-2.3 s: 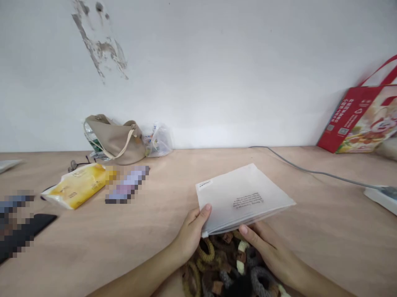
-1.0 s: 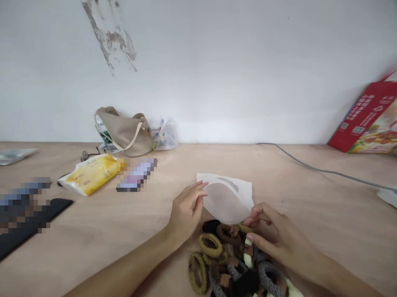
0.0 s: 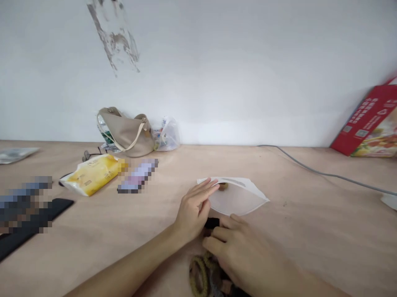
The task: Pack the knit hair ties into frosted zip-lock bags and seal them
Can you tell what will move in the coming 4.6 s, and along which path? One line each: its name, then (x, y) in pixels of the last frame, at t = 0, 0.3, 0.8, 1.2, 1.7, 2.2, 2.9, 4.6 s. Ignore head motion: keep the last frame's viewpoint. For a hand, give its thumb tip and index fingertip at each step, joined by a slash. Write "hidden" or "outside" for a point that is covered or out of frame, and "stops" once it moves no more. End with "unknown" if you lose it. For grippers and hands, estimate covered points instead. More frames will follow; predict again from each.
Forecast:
frosted zip-lock bag: (234, 196) (235, 191) (235, 197) (234, 195) (235, 198) (231, 199) (245, 203) (241, 206)
olive knit hair tie: (222, 211) (220, 204) (229, 189) (229, 189) (229, 189) (229, 189) (229, 189) hidden
olive knit hair tie: (210, 259) (210, 259) (209, 258) (212, 234) (231, 198) (231, 198) (231, 198) hidden
olive knit hair tie: (198, 276) (198, 276) (198, 276) (198, 276) (194, 263) (229, 201) (229, 201) hidden
gray knit hair tie: (265, 255) (265, 255) (265, 255) (265, 255) (265, 255) (265, 255) (263, 243) hidden
gray knit hair tie: (274, 281) (274, 281) (274, 281) (274, 281) (274, 281) (274, 281) (274, 281) (252, 214)
left hand: (206, 197)/(222, 186) (208, 197)/(223, 185) (205, 196)/(221, 185) (205, 196)/(221, 185) (205, 194)/(221, 184) (205, 196)/(222, 185) (215, 202)/(231, 187) (209, 204)/(230, 187)
right hand: (216, 257)/(214, 260) (235, 224)/(226, 228) (215, 260)/(218, 266) (222, 240)/(222, 247) (184, 284)/(195, 285) (263, 222)/(250, 217) (280, 252)/(260, 255) (273, 248)/(261, 244)

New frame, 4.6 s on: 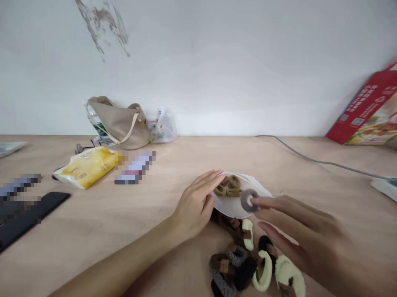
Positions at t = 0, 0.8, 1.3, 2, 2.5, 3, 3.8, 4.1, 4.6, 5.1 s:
gray knit hair tie: (250, 200) (221, 190) (221, 190) (221, 190) hidden hidden hidden hidden hidden hidden
gray-brown knit hair tie: (221, 266) (221, 266) (237, 216) hidden hidden hidden hidden hidden hidden hidden
gray knit hair tie: (223, 283) (223, 283) (223, 283) (214, 273) (238, 188) hidden hidden hidden hidden hidden
black knit hair tie: (217, 290) (217, 290) (217, 290) (217, 290) (217, 290) (232, 240) (244, 195) stops
black knit hair tie: (246, 272) (246, 272) (246, 272) (246, 272) (246, 272) (243, 268) (240, 262) (237, 195) hidden hidden
black knit hair tie: (215, 211) (215, 211) (215, 211) (215, 211) (215, 211) (215, 211) (215, 211) (215, 211) (215, 211) (216, 226)
right hand: (270, 231)/(259, 228) (241, 245)/(229, 247) (250, 236)/(234, 234) (218, 269)/(223, 277) (255, 227)/(239, 227) unknown

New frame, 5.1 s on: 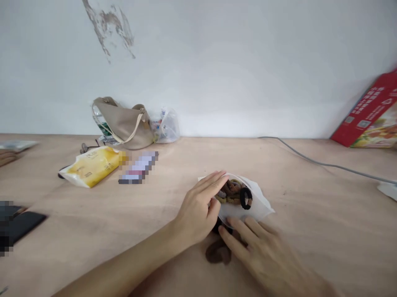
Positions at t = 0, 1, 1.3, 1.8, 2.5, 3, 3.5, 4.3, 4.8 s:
frosted zip-lock bag: (241, 198) (233, 191) (238, 194) (240, 193) (240, 195) stops
black knit hair tie: (220, 226) (229, 230) (231, 192) (231, 194) (231, 194) (231, 194) hidden hidden hidden
black knit hair tie: (244, 229) (244, 229) (244, 229) (253, 237) (266, 249) (295, 251) hidden hidden hidden
brown knit hair tie: (218, 252) (218, 252) (218, 252) (236, 223) hidden hidden hidden hidden hidden
brown knit hair tie: hidden hidden (247, 252) (247, 252) (247, 252) (243, 246) (239, 212) stops
brown knit hair tie: hidden hidden hidden hidden (257, 229) (257, 229) (257, 229) (257, 229) (242, 258)
cream knit hair tie: (256, 234) (256, 234) (256, 234) (256, 234) (256, 234) (256, 234) (270, 231) (236, 201) (236, 201)
cream knit hair tie: (276, 273) (276, 273) (276, 273) (276, 273) (276, 273) (276, 273) (276, 273) (276, 273) (282, 265)
left hand: (211, 196)/(232, 177) (209, 194)/(225, 171) (211, 195)/(229, 173) stops
right hand: (240, 241)/(224, 231) (228, 262)/(226, 247) (253, 226)/(237, 220) (247, 252)/(230, 247) (270, 256)/(262, 271) (248, 258)/(244, 271) (277, 231)/(268, 230) (266, 229)/(257, 231) (257, 257)/(257, 277)

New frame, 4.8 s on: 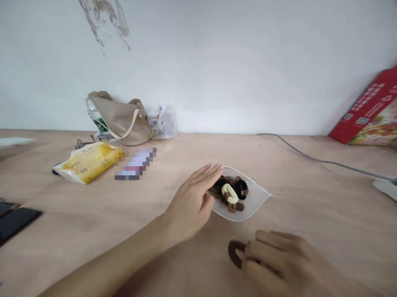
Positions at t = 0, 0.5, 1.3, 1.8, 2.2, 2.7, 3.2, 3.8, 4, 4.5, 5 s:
frosted zip-lock bag: (237, 193) (238, 194) (234, 196) (236, 195) (236, 194) (238, 195) (236, 196) (234, 199) (234, 202) (241, 212) (236, 215)
black knit hair tie: hidden hidden hidden hidden hidden hidden (289, 244) (233, 195) hidden hidden hidden
brown knit hair tie: (238, 252) (222, 198) (222, 198) (222, 198) (222, 198) (222, 198) (222, 198) (222, 198) (222, 198) hidden hidden
cream knit hair tie: (279, 254) (281, 252) (236, 192) (244, 188) (244, 188) (244, 188) (244, 188) (244, 188) hidden hidden hidden
cream knit hair tie: (301, 271) (301, 271) (301, 271) (259, 235) (227, 177) (227, 177) hidden hidden hidden hidden hidden
cream knit hair tie: (307, 288) (307, 288) (307, 288) (307, 288) (307, 288) (264, 222) (220, 181) hidden hidden hidden hidden
left hand: (204, 194)/(226, 169) (205, 192)/(225, 168) (205, 193)/(227, 168) (205, 193)/(225, 167) (205, 193)/(223, 165) (206, 194)/(226, 166) (206, 195)/(225, 166) (204, 196)/(226, 171) (197, 211)/(229, 205) (195, 184)/(195, 179) (200, 192)/(193, 171)
right hand: (252, 251)/(252, 271) (294, 257)/(285, 258) (258, 210)/(244, 216) (270, 247)/(260, 254) (287, 241)/(267, 233) (279, 248)/(256, 242) (299, 250)/(281, 236) (266, 221)/(250, 211) (278, 218)/(266, 213) (287, 186)/(285, 174) (207, 196)/(205, 201)

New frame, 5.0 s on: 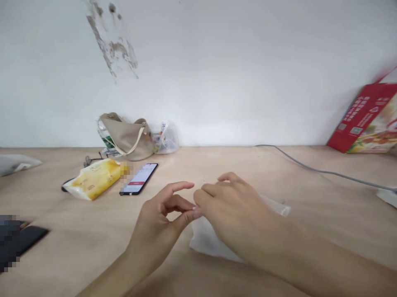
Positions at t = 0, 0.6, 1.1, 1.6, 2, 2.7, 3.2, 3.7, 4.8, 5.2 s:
frosted zip-lock bag: (233, 231) (231, 250) (236, 260) (238, 259) (246, 263) (223, 222) (224, 216) (234, 223) (231, 208) (234, 208)
left hand: (200, 208)/(193, 187) (218, 231)/(214, 194) (238, 251)/(229, 210) (234, 268)/(223, 212) (200, 267)/(196, 217) (263, 255)/(269, 246) (266, 244)/(265, 244) (187, 237)/(191, 243) (192, 201)/(193, 207) (203, 198)/(205, 206)
right hand: (206, 211)/(205, 216) (244, 255)/(235, 216) (228, 286)/(224, 220) (236, 284)/(238, 219) (284, 252)/(278, 218) (266, 223)/(259, 213) (270, 225)/(271, 219) (278, 226)/(277, 226) (268, 204)/(264, 214) (266, 202)/(258, 207)

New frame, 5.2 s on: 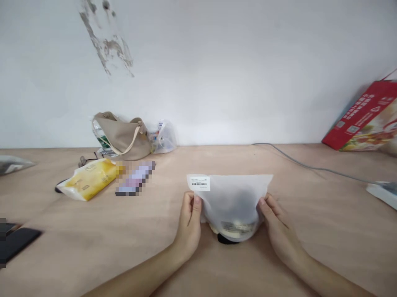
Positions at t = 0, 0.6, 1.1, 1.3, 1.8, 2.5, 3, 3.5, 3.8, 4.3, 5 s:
frosted zip-lock bag: (230, 206) (232, 209) (224, 171) (222, 175) (227, 182) (230, 185) (230, 182) (230, 180) (228, 178) (241, 175) (233, 181)
left hand: (199, 197)/(201, 205) (200, 200)/(203, 203) (197, 167)/(201, 172) (201, 171)/(206, 173) (219, 186)/(222, 185) (234, 193)/(235, 189) (208, 175)/(210, 177) (226, 188)/(218, 176) (206, 169)/(208, 170) (216, 178)/(226, 183) (214, 167)/(233, 171)
right hand: (261, 200)/(253, 204) (266, 203)/(256, 195) (251, 172)/(242, 172) (242, 177)/(235, 173) (232, 190)/(227, 186) (225, 189)/(220, 191) (246, 182)/(240, 189) (237, 185)/(244, 171) (246, 188)/(244, 174) (226, 197)/(217, 187) (226, 203)/(219, 196)

